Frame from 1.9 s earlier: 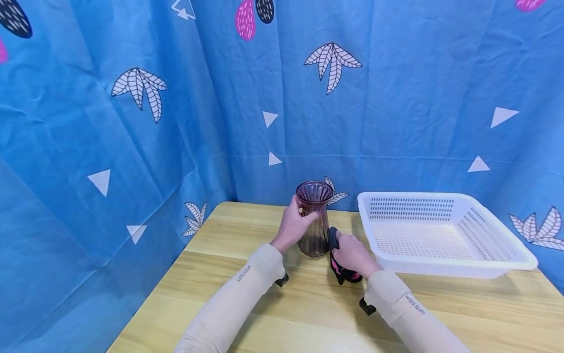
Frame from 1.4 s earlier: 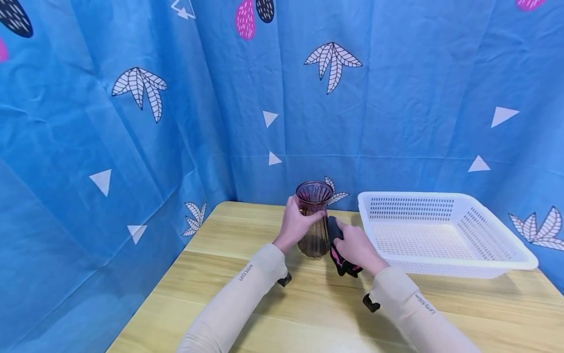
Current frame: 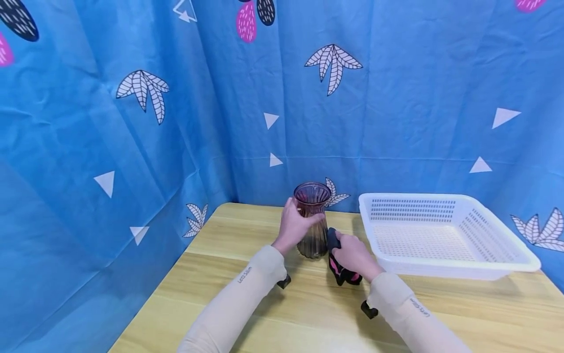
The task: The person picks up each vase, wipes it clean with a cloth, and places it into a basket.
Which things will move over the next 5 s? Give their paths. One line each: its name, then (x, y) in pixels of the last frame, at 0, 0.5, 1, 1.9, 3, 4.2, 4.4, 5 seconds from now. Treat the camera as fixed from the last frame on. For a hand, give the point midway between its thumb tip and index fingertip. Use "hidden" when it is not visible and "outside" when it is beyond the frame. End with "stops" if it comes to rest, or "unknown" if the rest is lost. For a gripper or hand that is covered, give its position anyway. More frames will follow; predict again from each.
black and pink cloth: (340, 262) (337, 235) (339, 250) (340, 251) (342, 265) (339, 260) (339, 265) (333, 251)
right hand: (332, 240) (332, 210) (331, 227) (333, 226) (334, 242) (331, 239) (330, 245) (328, 225)

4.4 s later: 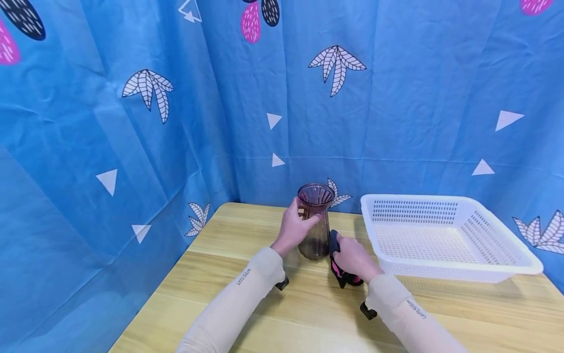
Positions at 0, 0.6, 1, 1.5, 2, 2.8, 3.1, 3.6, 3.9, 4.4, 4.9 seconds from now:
black and pink cloth: (341, 265) (335, 251) (334, 240) (338, 265) (338, 259) (337, 258) (338, 264) (337, 249) (337, 237) (342, 262) (341, 268)
right hand: (332, 245) (330, 226) (329, 218) (329, 248) (331, 235) (329, 235) (330, 245) (332, 225) (333, 212) (333, 241) (332, 248)

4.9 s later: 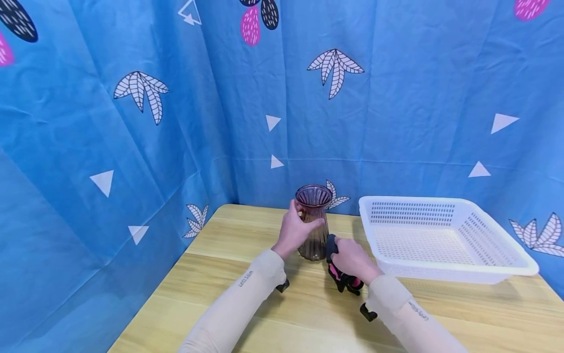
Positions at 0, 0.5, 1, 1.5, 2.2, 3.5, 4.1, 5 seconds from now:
black and pink cloth: (339, 270) (335, 238) (337, 259) (338, 267) (336, 242) (336, 239) (339, 256) (338, 256)
right hand: (330, 250) (331, 212) (328, 236) (330, 240) (331, 216) (333, 214) (331, 232) (332, 232)

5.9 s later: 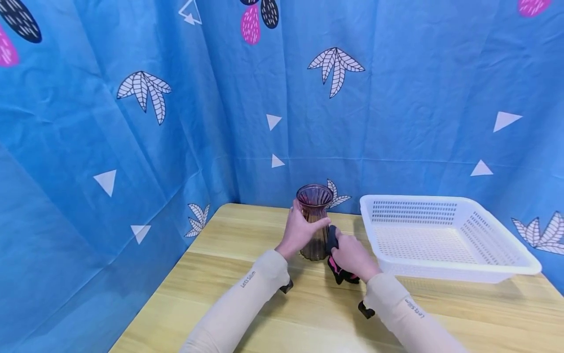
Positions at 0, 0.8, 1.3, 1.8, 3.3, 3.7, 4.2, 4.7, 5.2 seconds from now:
black and pink cloth: (337, 260) (339, 246) (337, 250) (339, 266) (340, 265) (339, 269) (335, 239) (337, 259) (338, 265)
right hand: (331, 240) (334, 221) (330, 225) (332, 245) (333, 245) (331, 244) (332, 214) (330, 235) (330, 241)

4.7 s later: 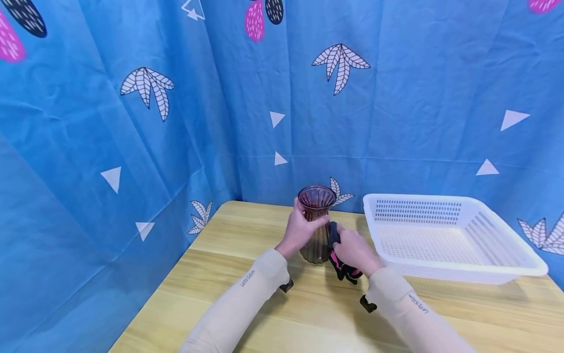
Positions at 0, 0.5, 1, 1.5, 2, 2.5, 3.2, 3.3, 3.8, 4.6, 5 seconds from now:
black and pink cloth: (340, 258) (340, 264) (338, 237) (340, 257) (341, 271) (335, 243) (339, 261) (339, 265) (337, 260) (339, 253) (341, 267)
right hand: (333, 234) (332, 240) (335, 210) (333, 234) (331, 255) (333, 219) (331, 240) (331, 245) (332, 235) (332, 230) (334, 247)

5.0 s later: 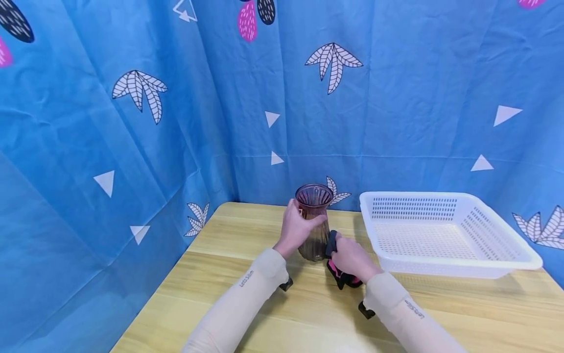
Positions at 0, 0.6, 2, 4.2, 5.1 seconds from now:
purple ribbed glass vase: (313, 225) (313, 224) (314, 225) (315, 225) (376, 182)
black and pink cloth: (338, 266) (331, 242) (353, 253) stops
left hand: (315, 207) (312, 207) (311, 207) (317, 207) (388, 164)
right hand: (331, 246) (330, 217) (355, 220) (506, 229) (505, 228)

